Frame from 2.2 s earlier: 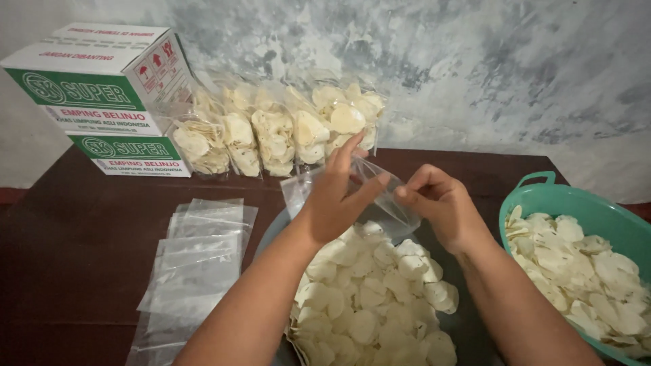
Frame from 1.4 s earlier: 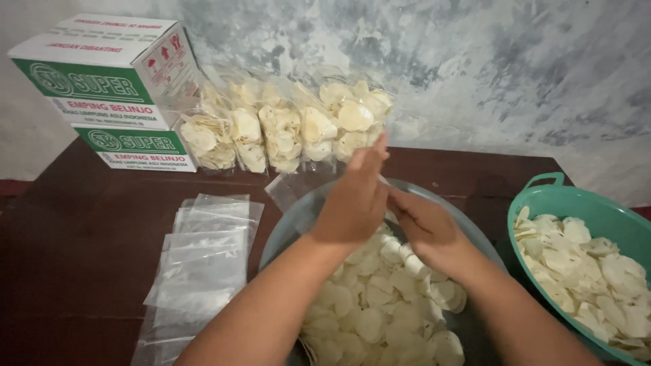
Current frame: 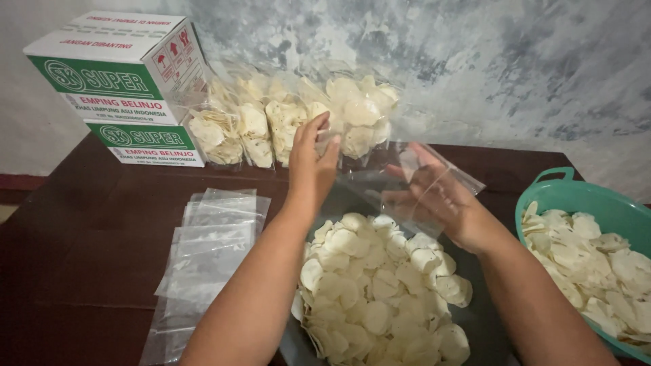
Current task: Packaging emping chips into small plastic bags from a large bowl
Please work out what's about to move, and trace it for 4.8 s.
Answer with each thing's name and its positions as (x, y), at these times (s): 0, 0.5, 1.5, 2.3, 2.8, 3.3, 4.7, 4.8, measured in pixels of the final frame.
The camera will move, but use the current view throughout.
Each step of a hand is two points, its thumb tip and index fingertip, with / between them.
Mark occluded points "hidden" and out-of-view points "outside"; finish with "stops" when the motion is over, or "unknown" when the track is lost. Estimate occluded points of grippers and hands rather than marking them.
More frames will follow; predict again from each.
clear plastic zip bag: (407, 181) (403, 177) (422, 175) (414, 201) (413, 203) (412, 205) (394, 193) (395, 192)
left hand: (335, 141)/(328, 116) (336, 141)/(325, 133) (390, 156)/(346, 99) (409, 253)/(429, 160) (396, 235)/(422, 167) (406, 235)/(416, 182) (399, 211)/(370, 149) (400, 214)/(373, 155)
right hand: (419, 188)/(411, 143) (409, 208)/(400, 156) (440, 174)/(414, 139) (432, 200)/(396, 185) (421, 216)/(399, 200) (410, 227)/(396, 218) (362, 312)/(340, 298) (375, 301)/(352, 276)

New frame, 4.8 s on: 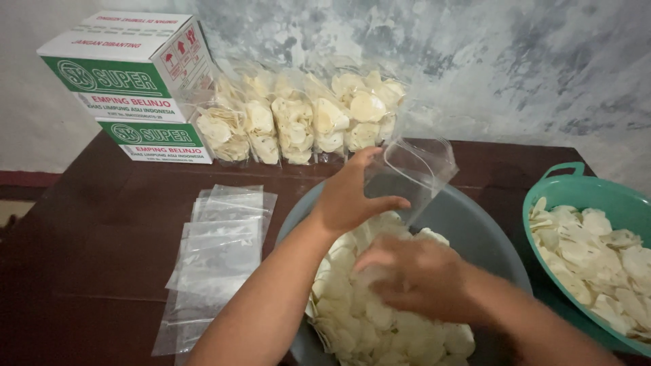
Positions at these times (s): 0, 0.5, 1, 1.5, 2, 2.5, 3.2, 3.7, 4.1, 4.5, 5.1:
clear plastic zip bag: (402, 188) (413, 196) (409, 191) (408, 189) (406, 193) (400, 190) (404, 190) (406, 195) (416, 199) (415, 202) (399, 192)
small stack of emping chips: (374, 274) (447, 174) hidden hidden hidden hidden hidden hidden hidden hidden hidden
few pale emping chips: hidden hidden hidden (363, 277) (438, 161) hidden hidden hidden hidden hidden hidden
large handful of emping chips: hidden hidden hidden hidden hidden hidden (358, 257) (488, 159) (446, 179) (436, 180) (400, 187)
left hand: (408, 210)/(380, 152) (413, 232)/(396, 169) (409, 216)/(383, 153) (409, 218)/(384, 154) (413, 224)/(392, 161) (407, 214)/(377, 150) (406, 219)/(379, 154) (406, 228)/(390, 166) (407, 240)/(400, 173) (412, 247)/(405, 181) (410, 208)/(386, 148)
right hand: (383, 296)/(360, 271) (454, 170)/(461, 150) (352, 346)/(324, 270) (364, 287)/(348, 286) (444, 169)/(451, 152) (360, 307)/(349, 281) (376, 279)/(355, 240) (507, 160)/(558, 130) (457, 172)/(479, 141) (453, 184)/(444, 196) (427, 203)/(429, 199)

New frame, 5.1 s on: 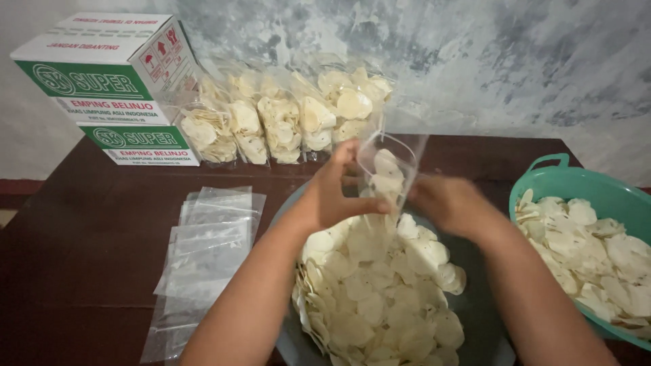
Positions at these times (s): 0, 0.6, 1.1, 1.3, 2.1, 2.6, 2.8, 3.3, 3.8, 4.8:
clear plastic zip bag: (384, 188) (381, 193) (380, 191) (382, 192) (399, 198) (400, 202) (400, 199) (379, 194) (378, 199) (398, 207)
large handful of emping chips: (386, 183) (377, 190) (374, 188) (375, 188) (381, 200) hidden hidden hidden hidden hidden
thick stack of emping chips: hidden hidden hidden hidden (477, 143) (412, 189) (400, 199) (381, 184) (380, 189) hidden
left hand: (395, 205)/(371, 145) (393, 199)/(371, 146) (390, 198)/(365, 144) (387, 198)/(365, 144) (389, 235)/(382, 177) (396, 233)/(379, 170) (395, 233)/(375, 169) (385, 202)/(357, 156) (390, 213)/(361, 158) (392, 244)/(380, 186)
right hand: (415, 199)/(417, 195) (379, 248)/(375, 221) (346, 249)/(347, 217) (356, 245)/(355, 221) (476, 148)/(500, 112) (427, 163)/(443, 200) (427, 169)/(442, 192) (380, 296)/(376, 239) (399, 253)/(399, 242) (419, 181)/(413, 172)

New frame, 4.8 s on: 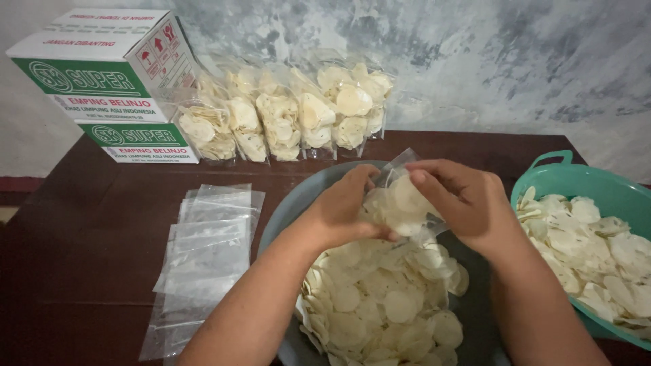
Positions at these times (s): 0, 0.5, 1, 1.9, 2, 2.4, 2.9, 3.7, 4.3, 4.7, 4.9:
clear plastic zip bag: (399, 205) (394, 209) (381, 223) (387, 217) (386, 217) (381, 227) (380, 242) (380, 253) (378, 223) (389, 211) (390, 203)
left hand: (392, 244)/(380, 184) (395, 229)/(380, 175) (369, 203)/(373, 203) (371, 198)/(367, 204) (368, 200)/(368, 206) (367, 248)/(370, 214) (362, 275)/(367, 253) (391, 221)/(388, 238) (386, 185)/(396, 175) (320, 187)/(317, 174) (315, 186)/(305, 179)
right hand: (419, 179)/(414, 170) (412, 211)/(404, 215) (416, 262)/(416, 253) (418, 230)/(399, 223) (416, 226)/(403, 218) (418, 240)/(410, 234) (415, 252)/(401, 243) (412, 290)/(377, 267) (418, 247)/(392, 234) (430, 230)/(407, 230) (430, 221)/(412, 216)

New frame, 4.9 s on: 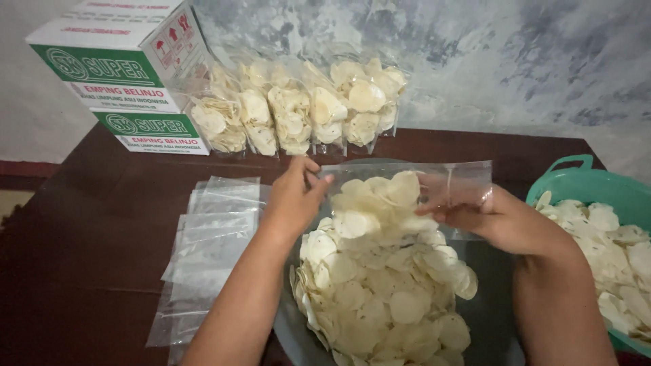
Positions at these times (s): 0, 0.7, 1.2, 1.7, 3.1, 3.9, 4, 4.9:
clear plastic zip bag: (402, 200) (408, 198) (419, 221) (414, 230) (363, 264) (393, 248) (385, 251) (368, 285)
left hand: (326, 181)/(316, 173) (325, 176)/(324, 184) (322, 204)/(318, 206) (325, 222)/(322, 222) (373, 277)/(385, 225) (381, 309)/(378, 222) (376, 308)/(369, 229) (375, 317)/(376, 241)
right hand: (443, 221)/(424, 215) (449, 219)/(426, 212) (476, 257)/(489, 262) (484, 267)/(454, 259) (386, 296)/(400, 274) (381, 232)/(377, 234) (376, 247)/(360, 249) (401, 330)/(355, 293)

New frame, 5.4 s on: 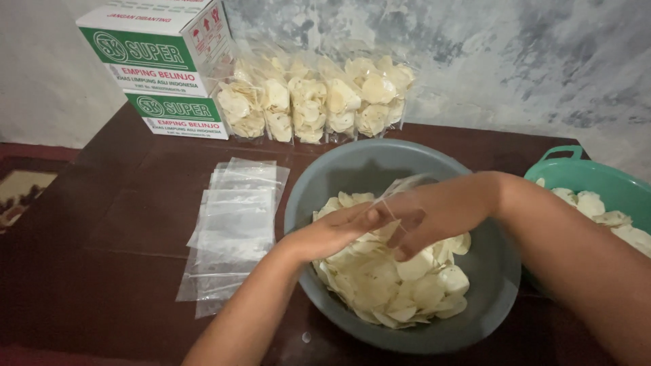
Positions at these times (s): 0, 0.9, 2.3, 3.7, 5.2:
clear plastic zip bag: (384, 229) (382, 230) (381, 214) (390, 201) (388, 191)
left hand: (374, 206)/(397, 209) (368, 207)/(383, 213) (366, 193)/(384, 196) (393, 238)/(396, 179) (379, 209)/(377, 184)
right hand: (401, 260)/(375, 239) (409, 258)/(392, 243) (369, 233)/(368, 223) (402, 200)/(388, 200) (501, 130)/(504, 108)

